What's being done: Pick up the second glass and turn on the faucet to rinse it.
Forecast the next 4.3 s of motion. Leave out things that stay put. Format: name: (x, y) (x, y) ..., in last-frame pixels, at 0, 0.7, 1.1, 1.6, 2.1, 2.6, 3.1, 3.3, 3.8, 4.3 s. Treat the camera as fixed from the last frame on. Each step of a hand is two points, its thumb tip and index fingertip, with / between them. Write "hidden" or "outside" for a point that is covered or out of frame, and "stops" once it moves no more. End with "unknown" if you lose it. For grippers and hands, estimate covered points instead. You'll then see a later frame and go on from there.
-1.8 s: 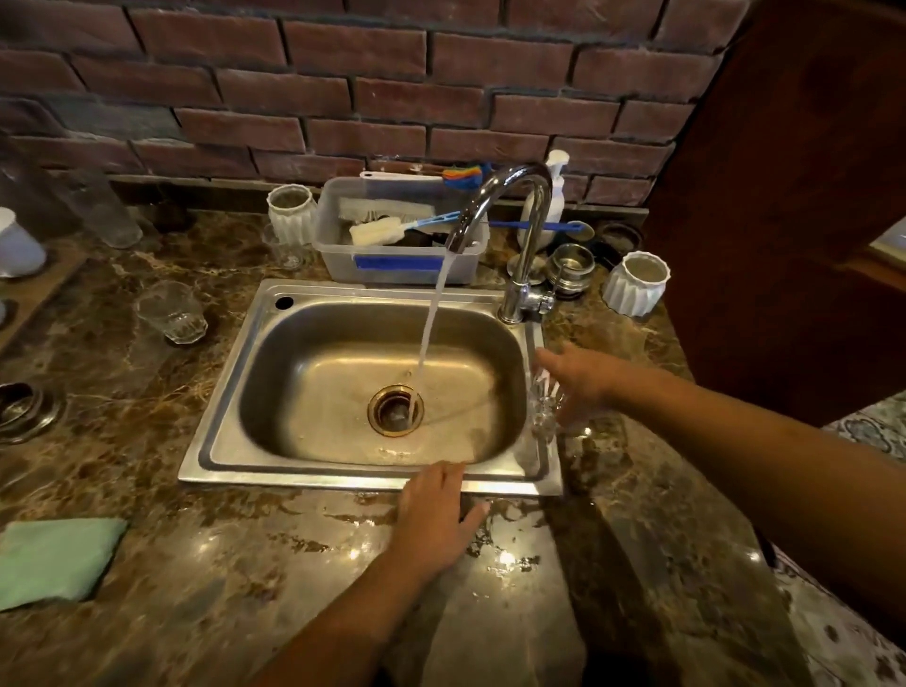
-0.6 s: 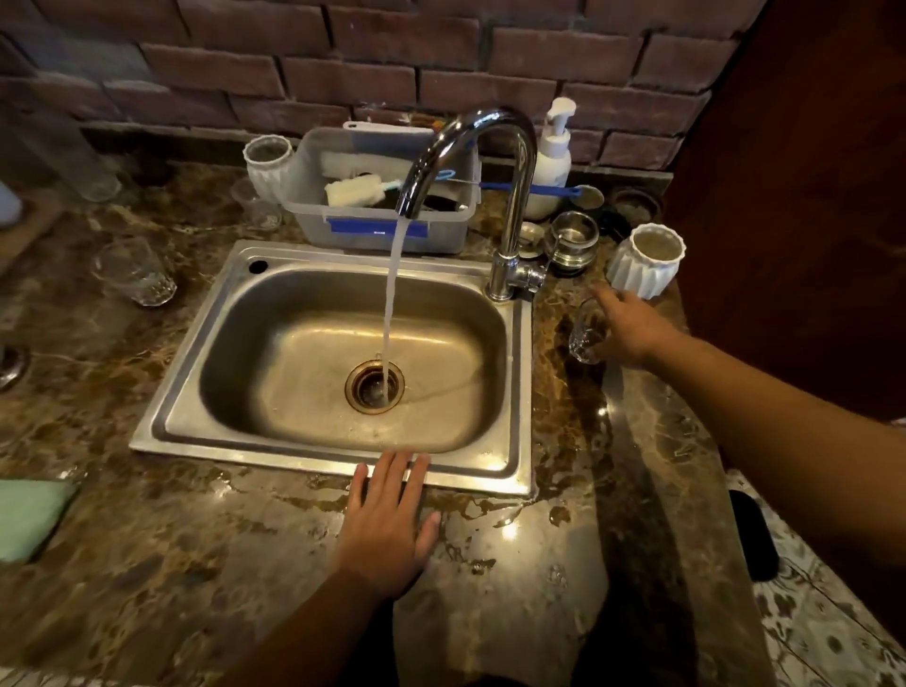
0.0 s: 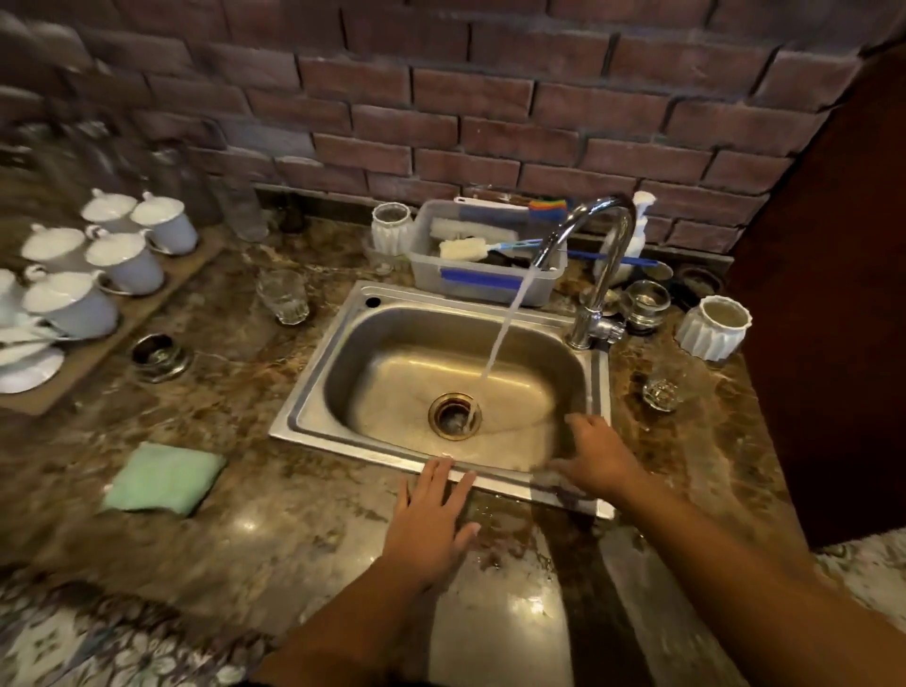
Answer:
wide clear faceted glass: (285, 296) (285, 296) (285, 295) (290, 303) (343, 365) (459, 382) (487, 375) (490, 365) (501, 352) (504, 351)
left hand: (477, 518)/(470, 463) (342, 467)/(341, 433) (329, 461)/(336, 431) (333, 465)/(335, 434) (327, 456)/(335, 430) (405, 407)/(412, 400) (464, 348)/(493, 369) (473, 343)/(496, 364) (488, 320)/(515, 350) (487, 307)/(522, 342)
right hand: (549, 465)/(565, 424) (319, 366)/(324, 330) (272, 317)/(281, 265) (275, 315)/(283, 273) (316, 391)/(334, 329) (429, 400)/(472, 330) (461, 381)/(490, 325) (466, 359)/(488, 325) (489, 339)/(504, 307) (511, 314)/(510, 312)

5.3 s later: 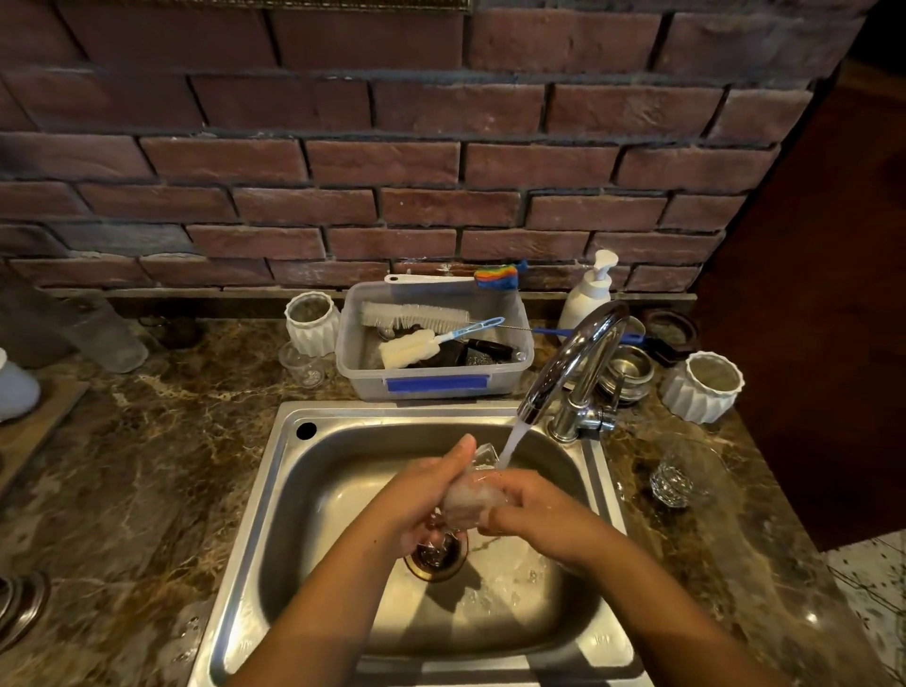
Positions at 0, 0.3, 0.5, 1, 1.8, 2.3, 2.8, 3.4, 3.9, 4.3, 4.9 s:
wide clear faceted glass: (471, 493) (486, 498) (488, 493) (487, 485) (480, 485) (483, 480) (487, 482) (488, 474) stops
left hand: (477, 437)/(490, 478) (466, 457)/(484, 469) (483, 464)/(505, 497) (472, 458)/(494, 476) (489, 456)/(507, 479) (472, 454)/(496, 472) (466, 460)/(490, 472) (462, 457)/(482, 459) (457, 449)/(478, 451) (482, 458)/(509, 476) (478, 454)/(492, 471)
right hand: (473, 511)/(452, 489) (480, 498)/(460, 499) (488, 529)/(461, 518) (477, 514)/(465, 515) (470, 526)/(461, 524) (466, 511)/(463, 517) (460, 490)/(454, 507) (470, 471)/(461, 496) (465, 478)/(458, 501) (467, 516)/(464, 523) (469, 496)/(462, 512)

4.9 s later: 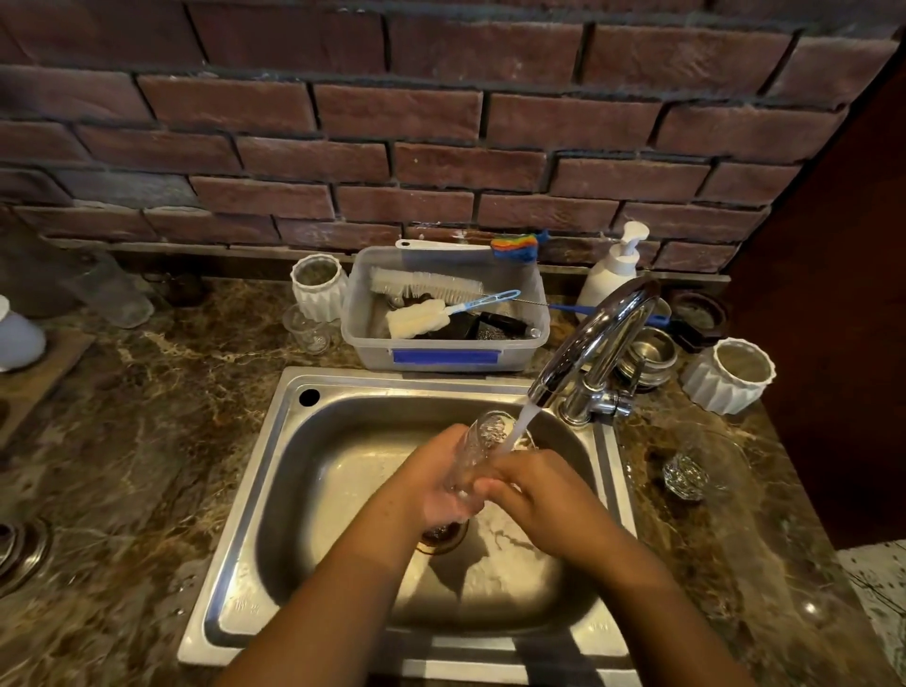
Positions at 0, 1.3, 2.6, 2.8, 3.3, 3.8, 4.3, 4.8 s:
wide clear faceted glass: (486, 453) (487, 456) (479, 471) (486, 482) (484, 457) (496, 470) (493, 450) (495, 479)
left hand: (483, 433)/(497, 451) (477, 435)/(498, 458) (488, 438)/(506, 469) (472, 423)/(528, 476) (478, 422)/(520, 441) (475, 430)/(531, 466) (478, 414)/(517, 450) (486, 429)/(531, 473)
right hand: (471, 477)/(462, 492) (466, 477)/(464, 493) (471, 483)/(463, 495) (483, 455)/(481, 486) (463, 429)/(475, 411) (503, 406)/(492, 433) (474, 434)/(476, 421) (499, 411)/(496, 447)

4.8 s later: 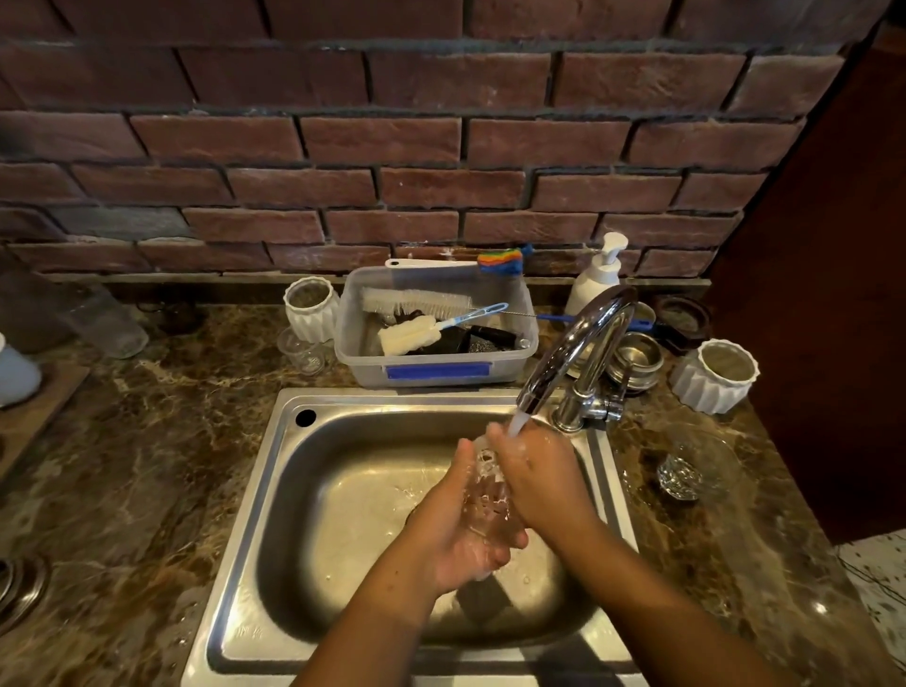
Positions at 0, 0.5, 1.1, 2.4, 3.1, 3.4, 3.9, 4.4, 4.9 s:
wide clear faceted glass: (490, 489) (479, 473) (504, 497) (498, 495) (483, 481) (490, 485) (487, 478) (494, 485) (492, 471)
left hand: (479, 439)/(525, 481) (485, 443)/(521, 456) (489, 444)/(528, 474) (481, 438)/(521, 463) (465, 437)/(521, 471) (470, 441)/(513, 468) (466, 433)/(518, 467) (472, 449)/(513, 471) (482, 447)/(520, 458)
right hand: (490, 421)/(489, 456) (458, 446)/(464, 423) (490, 405)/(485, 409) (485, 410)/(485, 444) (484, 403)/(484, 428) (480, 416)/(491, 455) (485, 407)/(488, 428) (504, 421)/(503, 455) (466, 501)/(494, 434)

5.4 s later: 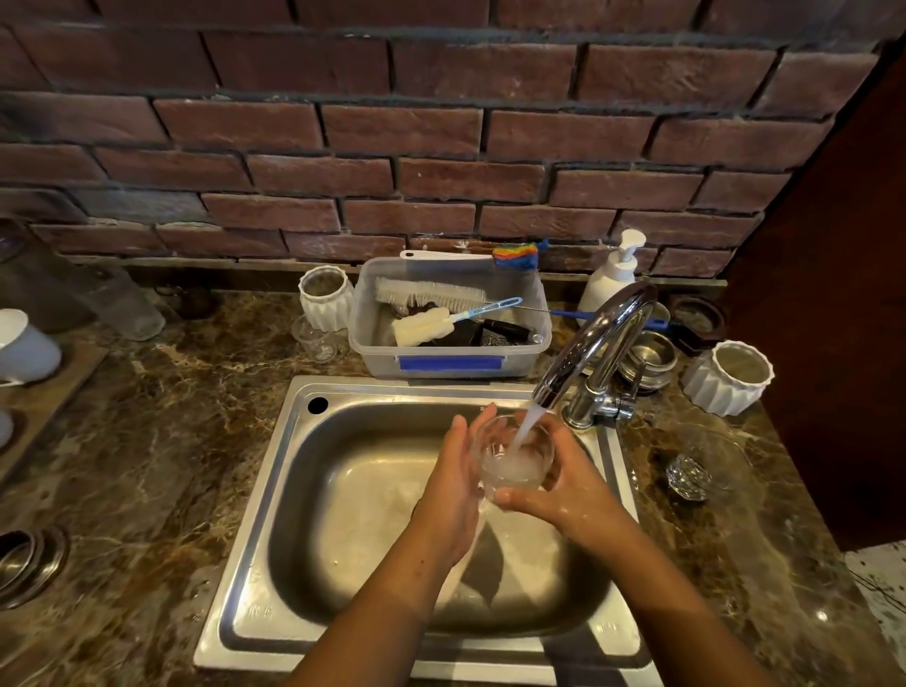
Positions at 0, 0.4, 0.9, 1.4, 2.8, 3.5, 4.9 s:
wide clear faceted glass: (512, 456) (504, 453) (505, 454) (503, 458) (492, 561) (483, 618) outside
left hand: (459, 420)/(497, 413) (470, 415)/(497, 397) (483, 410)/(500, 395) (484, 413)/(498, 400) (452, 484)/(501, 510) (445, 527)/(489, 554) (667, 663)/(660, 643)
right hand: (491, 501)/(511, 419) (491, 502)/(505, 422) (488, 505)/(503, 422) (490, 506)/(499, 427) (492, 521)/(468, 519) (480, 564)/(461, 582) outside/(692, 582)

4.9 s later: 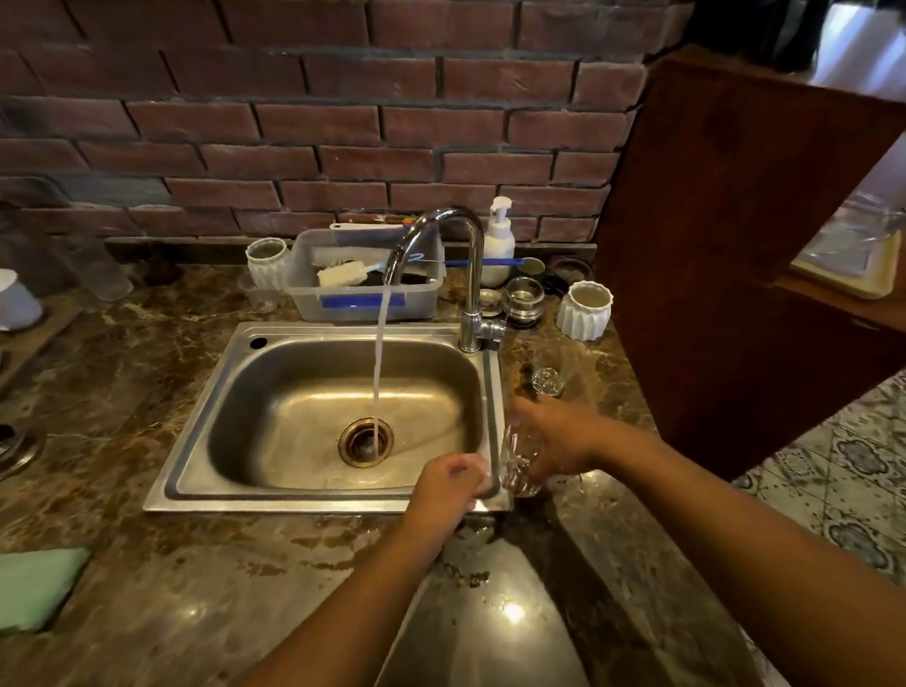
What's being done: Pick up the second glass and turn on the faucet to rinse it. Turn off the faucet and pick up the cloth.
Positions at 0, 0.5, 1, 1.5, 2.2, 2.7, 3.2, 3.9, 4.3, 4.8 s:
wide clear faceted glass: (524, 456) (560, 427) (557, 416) (558, 418) (550, 415) stops
left hand: (483, 464)/(487, 461) (480, 550)/(462, 503) (475, 548)/(460, 502) (476, 549)/(459, 502) (417, 544)/(404, 508) (391, 545)/(374, 500) (393, 552)/(373, 515) (390, 546)/(372, 503) (389, 540)/(373, 503) (375, 521)/(369, 478)
right hand: (526, 480)/(503, 410) (558, 454)/(548, 390) (555, 446)/(546, 387) (563, 446)/(545, 381) (514, 438)/(509, 386) (478, 338)/(505, 331) (487, 326)/(510, 314) (491, 325)/(510, 308) (484, 327)/(508, 308) (427, 406)/(443, 387)

